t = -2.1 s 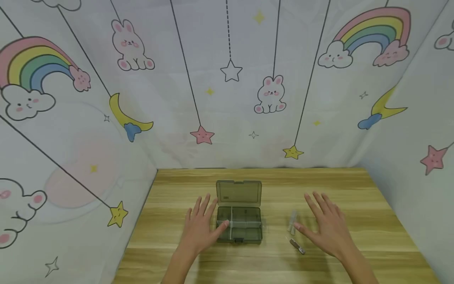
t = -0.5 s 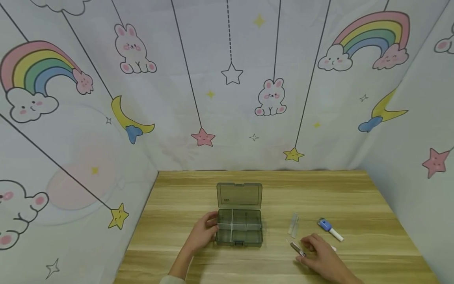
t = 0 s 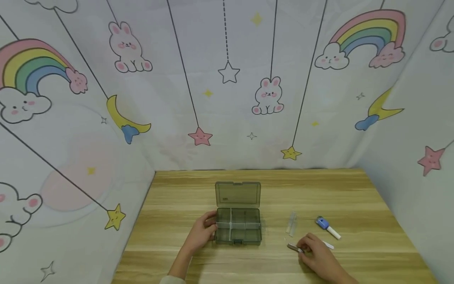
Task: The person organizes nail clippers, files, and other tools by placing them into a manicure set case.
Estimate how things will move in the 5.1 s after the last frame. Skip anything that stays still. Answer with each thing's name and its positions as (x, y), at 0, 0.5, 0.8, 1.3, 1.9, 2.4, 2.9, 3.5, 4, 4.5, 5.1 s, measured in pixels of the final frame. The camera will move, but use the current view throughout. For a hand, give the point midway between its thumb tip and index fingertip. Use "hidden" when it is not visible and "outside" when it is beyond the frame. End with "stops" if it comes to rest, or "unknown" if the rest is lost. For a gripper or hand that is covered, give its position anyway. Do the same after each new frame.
silver nail clipper: (295, 248) (295, 249) (295, 249) (295, 249) (286, 242) (277, 233) (271, 228) (261, 222) (245, 215) (230, 212) (222, 214)
right hand: (292, 248) (292, 248) (292, 248) (292, 248) (284, 243) (276, 235) (270, 230) (261, 223) (245, 217) (230, 212) (221, 213)

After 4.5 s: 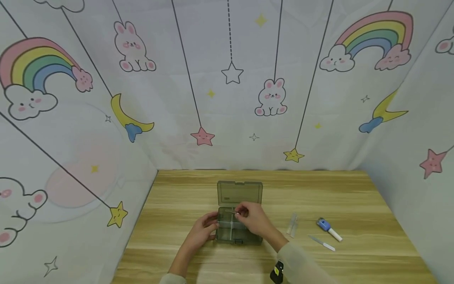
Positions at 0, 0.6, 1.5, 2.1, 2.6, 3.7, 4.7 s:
silver nail clipper: (231, 212) (224, 214) (224, 217) stops
right hand: (231, 212) (223, 213) (222, 212) (228, 215) (243, 222) (301, 230) (312, 241)

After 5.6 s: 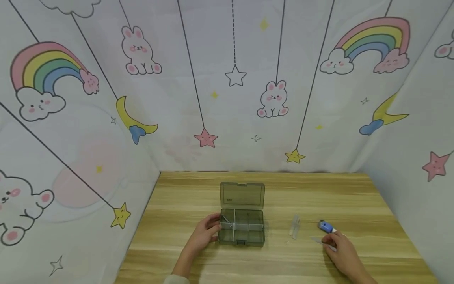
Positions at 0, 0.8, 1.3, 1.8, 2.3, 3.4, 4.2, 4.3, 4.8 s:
white-handled nail file: (325, 244) (323, 244) (322, 244) (323, 244) (315, 240) (274, 223) (250, 217) (249, 217) (247, 220)
right hand: (317, 242) (317, 242) (316, 242) (317, 243) (309, 239) (267, 221) (246, 216) stops

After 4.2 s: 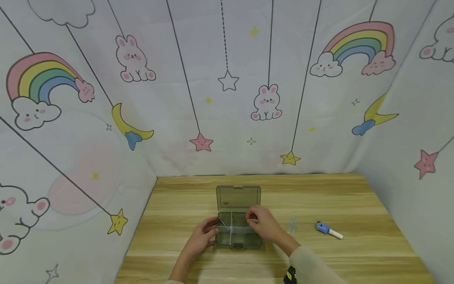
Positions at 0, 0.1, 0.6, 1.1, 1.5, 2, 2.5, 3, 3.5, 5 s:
white-handled nail file: (247, 219) (246, 219) (244, 222) (245, 228) stops
right hand: (243, 218) (242, 219) (241, 221) (243, 220) (252, 222) (266, 220) (278, 224) (285, 228) (285, 228) (289, 231)

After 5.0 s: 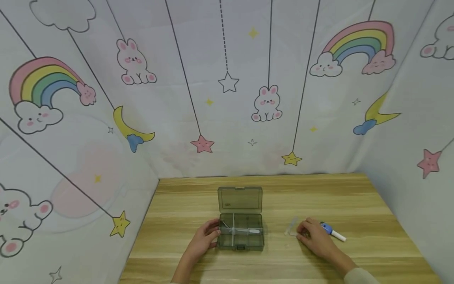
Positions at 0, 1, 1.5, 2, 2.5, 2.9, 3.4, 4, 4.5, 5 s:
thin metal pick: (295, 233) (295, 234) (296, 234) (296, 233) (297, 234) (293, 232) (273, 225) (258, 219) (248, 220) (244, 222)
right hand: (291, 232) (292, 233) (292, 233) (292, 233) (292, 232) (288, 230) (270, 223) (255, 219) (244, 220) (241, 221)

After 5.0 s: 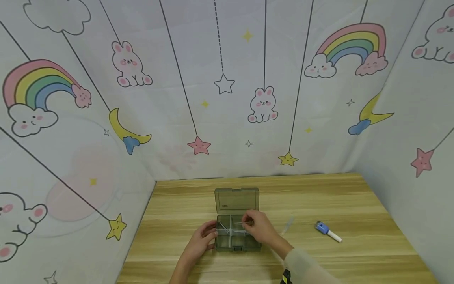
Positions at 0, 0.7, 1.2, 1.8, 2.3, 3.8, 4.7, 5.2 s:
right hand: (239, 222) (237, 223) (239, 221) (255, 221) (270, 220) (279, 225) (282, 229) (282, 229)

